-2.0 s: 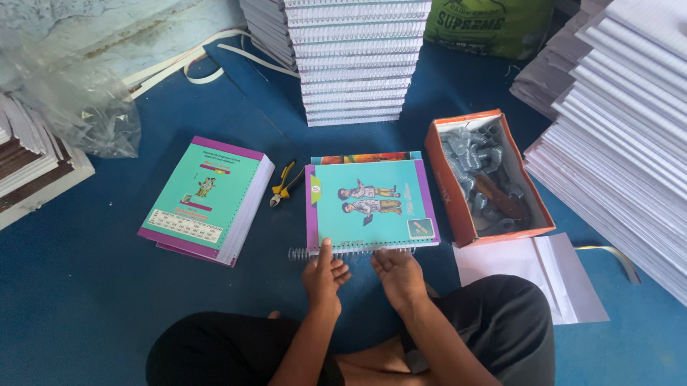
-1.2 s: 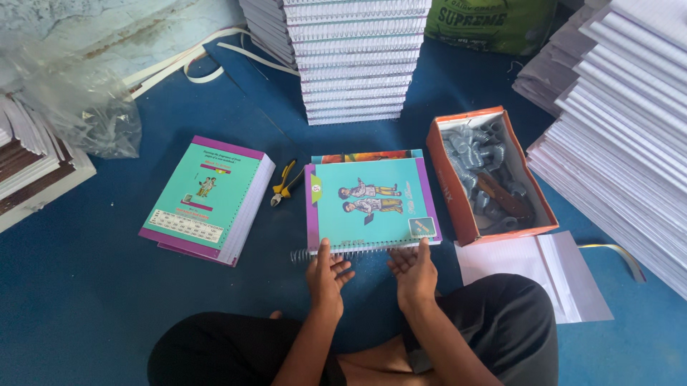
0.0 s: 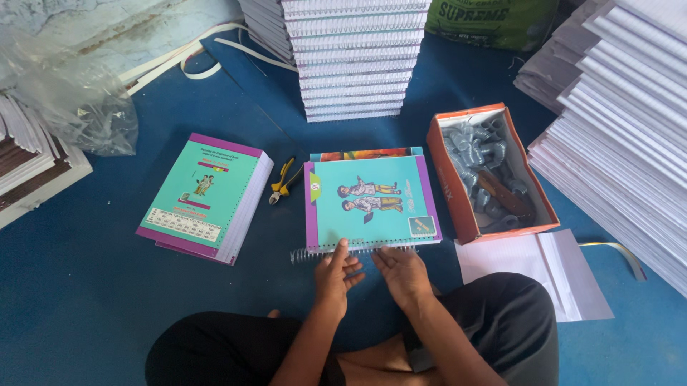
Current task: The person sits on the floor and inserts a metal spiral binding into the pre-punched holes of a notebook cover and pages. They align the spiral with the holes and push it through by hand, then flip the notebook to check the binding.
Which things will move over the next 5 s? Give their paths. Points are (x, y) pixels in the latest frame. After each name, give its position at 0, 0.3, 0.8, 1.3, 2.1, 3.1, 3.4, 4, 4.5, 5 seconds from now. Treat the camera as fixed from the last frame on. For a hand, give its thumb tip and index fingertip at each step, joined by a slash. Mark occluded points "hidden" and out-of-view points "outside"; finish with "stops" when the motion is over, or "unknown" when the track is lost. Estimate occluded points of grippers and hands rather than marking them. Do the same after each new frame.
left hand: (344, 242)/(349, 251) (332, 247)/(337, 243) (333, 249)/(337, 242) (328, 247)/(334, 245) (325, 242)/(336, 252) (340, 248)/(339, 243) (338, 248)/(340, 245) (334, 244)/(338, 249) stops
right hand: (387, 246)/(386, 239) (394, 236)/(386, 243) (391, 238)/(385, 245) (387, 238)/(383, 245) (390, 243)/(386, 240) (424, 245)/(407, 246) (425, 240)/(412, 244) (396, 245)/(392, 239) (388, 247)/(385, 241) (388, 246)/(387, 240)

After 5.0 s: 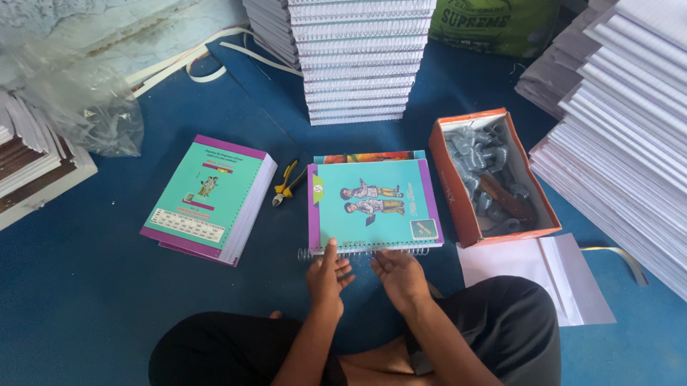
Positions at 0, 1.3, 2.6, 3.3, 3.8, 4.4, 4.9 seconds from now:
right hand: (387, 247)/(386, 241) (425, 241)/(410, 242) (402, 241)/(397, 241) (392, 243)/(386, 243) (384, 241)/(378, 244) (389, 245)/(382, 243) (429, 241)/(411, 240)

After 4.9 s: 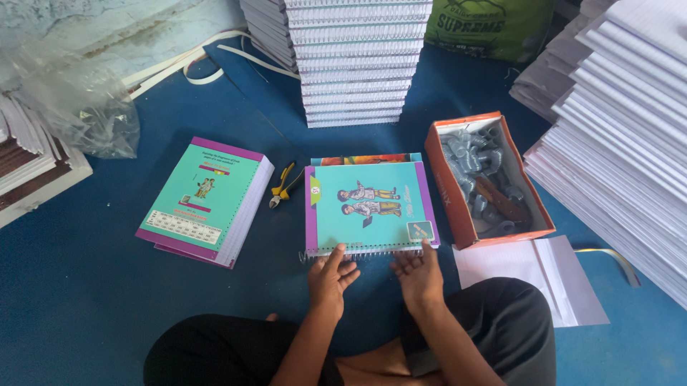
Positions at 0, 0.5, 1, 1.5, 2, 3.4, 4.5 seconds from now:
left hand: (342, 247)/(343, 249) (333, 247)/(334, 245) (327, 248)/(329, 249) (324, 246)/(327, 245) (330, 246)/(333, 245) (323, 243)/(337, 246) (343, 244)/(345, 253)
right hand: (428, 243)/(410, 242) (429, 237)/(406, 248) (421, 238)/(410, 247) (409, 238)/(400, 251) (395, 239)/(388, 249) (370, 247)/(368, 247) (439, 248)/(423, 244)

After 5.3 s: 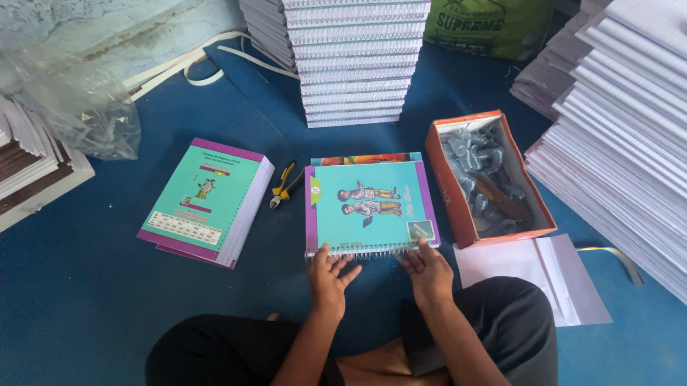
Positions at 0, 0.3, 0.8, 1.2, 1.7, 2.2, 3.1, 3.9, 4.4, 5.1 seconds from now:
left hand: (325, 246)/(334, 246) (326, 245)/(331, 250) (331, 243)/(335, 254) (334, 247)/(336, 246) (340, 247)/(344, 249) (352, 248)/(353, 249) (331, 248)/(337, 246) (321, 243)/(332, 247) (291, 237)/(306, 242) (293, 234)/(297, 215)
right hand: (425, 240)/(415, 244) (412, 241)/(404, 239) (401, 239)/(390, 240) (393, 239)/(387, 251) (384, 243)/(377, 247) (398, 244)/(389, 246) (435, 231)/(421, 243) (417, 241)/(409, 244) (436, 242)/(425, 244) (434, 250)/(425, 230)

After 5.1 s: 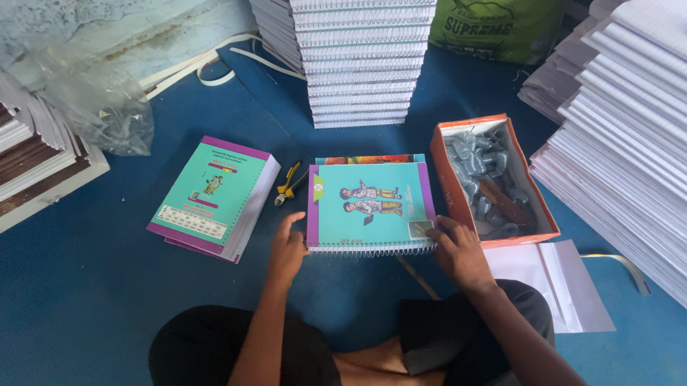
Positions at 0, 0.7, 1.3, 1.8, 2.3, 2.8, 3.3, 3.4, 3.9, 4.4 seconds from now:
teal and purple notebook: (371, 207) (382, 194) (378, 236) (380, 241) (382, 242) (378, 240) (377, 237) stops
metal spiral binding coil: (371, 251) (384, 186) (381, 215) (383, 224) (384, 226) (378, 221) (377, 216) (377, 207) (379, 205) (377, 211)
left hand: (299, 232)/(304, 214) (316, 201)/(308, 183) (318, 233)/(316, 221) (334, 248)/(314, 218) (335, 242)/(326, 225) (332, 241)/(320, 219) (323, 238)/(300, 211) (319, 233)/(291, 209) (435, 219)/(444, 198) (439, 217)/(433, 212)
right hand: (437, 250)/(429, 230) (452, 192)/(455, 174) (448, 226)/(447, 213) (442, 249)/(445, 214) (441, 242)/(438, 227) (432, 241)/(430, 225) (434, 236)/(433, 219) (433, 234)/(433, 218) (435, 234)/(435, 213) (462, 226)/(454, 216)

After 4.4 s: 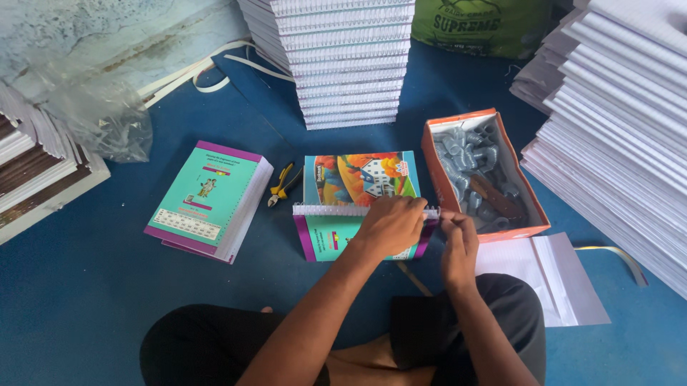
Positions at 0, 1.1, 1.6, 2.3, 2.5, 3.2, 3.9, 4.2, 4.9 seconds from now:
metal spiral binding coil: (365, 211) (365, 211) (365, 210) (365, 209) (367, 209) (366, 212) (370, 219) (368, 200) (341, 204)
left hand: (424, 215)/(419, 210) (431, 209)/(431, 208) (430, 219)/(434, 208) (426, 220)/(437, 199) (428, 221)/(428, 208) (400, 221)/(405, 201) (364, 230)/(363, 221) (371, 216)/(364, 205) (358, 205)/(347, 203)
right hand: (450, 224)/(442, 214) (440, 215)/(435, 216) (446, 209)/(435, 208) (451, 206)/(441, 205) (448, 209)/(439, 209) (429, 231)/(425, 213) (436, 226)/(435, 208) (442, 227)/(450, 220) (396, 232)/(379, 223)

